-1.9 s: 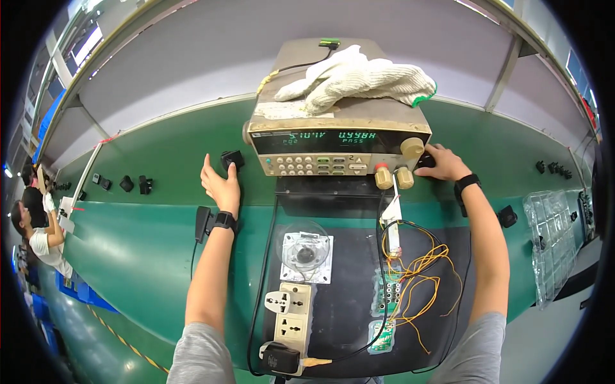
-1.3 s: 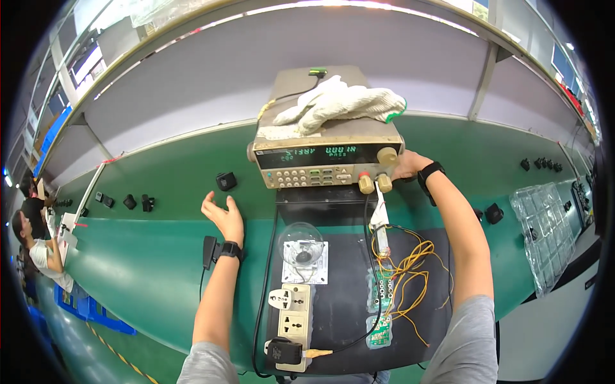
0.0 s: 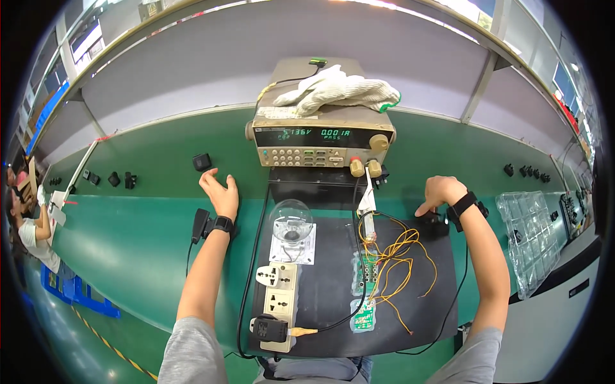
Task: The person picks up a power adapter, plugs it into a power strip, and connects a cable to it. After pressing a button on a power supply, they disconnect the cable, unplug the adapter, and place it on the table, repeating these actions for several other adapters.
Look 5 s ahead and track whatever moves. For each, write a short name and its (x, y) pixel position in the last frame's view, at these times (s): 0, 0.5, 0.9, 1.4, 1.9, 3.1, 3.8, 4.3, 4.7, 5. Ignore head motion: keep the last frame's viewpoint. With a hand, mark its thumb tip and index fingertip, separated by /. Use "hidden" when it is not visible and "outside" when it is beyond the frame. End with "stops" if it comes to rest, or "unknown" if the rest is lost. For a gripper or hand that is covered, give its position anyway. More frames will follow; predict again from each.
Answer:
black power adapter: (270, 329) (270, 329) (270, 329) (270, 329) (270, 329) (272, 331) (259, 273) (222, 181) (206, 180) (168, 178)
black power adapter: (381, 177) (389, 177) (408, 194) (299, 269) (282, 270) (279, 275) stops
black power adapter: (432, 223) (423, 203) (423, 203) (423, 203) (423, 203) (423, 203) (423, 203) (423, 203) (427, 191) (395, 231)
black test cable with yellow USB plug: (303, 331) (303, 331) (303, 331) (303, 331) (303, 331) (325, 286) (303, 276) (308, 280) stops
left hand: (228, 177)/(215, 170) (229, 175)/(216, 169) (228, 178)/(215, 174) (230, 219)/(217, 211) (236, 224)/(231, 219) (275, 343)/(276, 318) (255, 290)/(252, 255) (226, 183)/(215, 173) (209, 181)/(189, 178) (211, 201)/(196, 195)
right hand: (420, 216)/(434, 207) (388, 184)/(383, 168) (416, 187)/(405, 181) (305, 288)/(288, 264) (291, 290)/(269, 269) (339, 290)/(340, 285) (313, 280)/(313, 273) (428, 212)/(429, 187) (420, 204)/(429, 185) (383, 242)/(380, 217)

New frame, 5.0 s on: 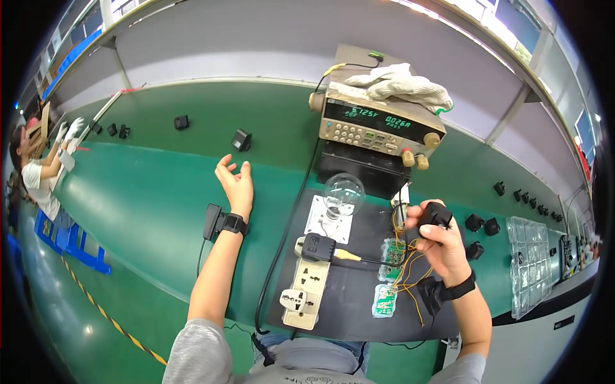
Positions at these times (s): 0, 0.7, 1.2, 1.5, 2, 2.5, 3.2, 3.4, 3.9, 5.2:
black power adapter: (318, 248) (318, 248) (315, 246) (318, 245) (336, 273) (274, 193) (272, 152) (250, 151) stops
black power adapter: (434, 218) (309, 299) (304, 301) (304, 301) (304, 301) (304, 301) (304, 301) (304, 301) (304, 301) (278, 300)
black power adapter: (474, 251) (474, 251) (474, 251) (474, 251) (474, 251) (464, 249) (445, 247) (375, 250) (328, 242) (317, 246)
black test cable with yellow USB plug: (347, 255) (347, 255) (347, 255) (351, 260) (334, 308) (335, 306) (335, 306) (335, 306) (335, 306) (345, 253)
left hand: (246, 164)/(230, 156) (250, 178)/(234, 170) (312, 243)/(313, 216) (327, 264)/(325, 236) (343, 302)/(350, 259) (279, 204)/(262, 183) (283, 154)/(248, 139) (278, 178)/(253, 162) (282, 184)/(264, 171) (286, 323)/(275, 279)
right hand: (423, 227)/(421, 205) (324, 320)/(305, 289) (330, 301)/(328, 267) (361, 269)/(364, 259) (346, 318)/(345, 306) (455, 235)/(458, 214) (449, 259)/(451, 227) (377, 269)/(379, 225) (338, 256)/(331, 222) (354, 262)/(356, 255)

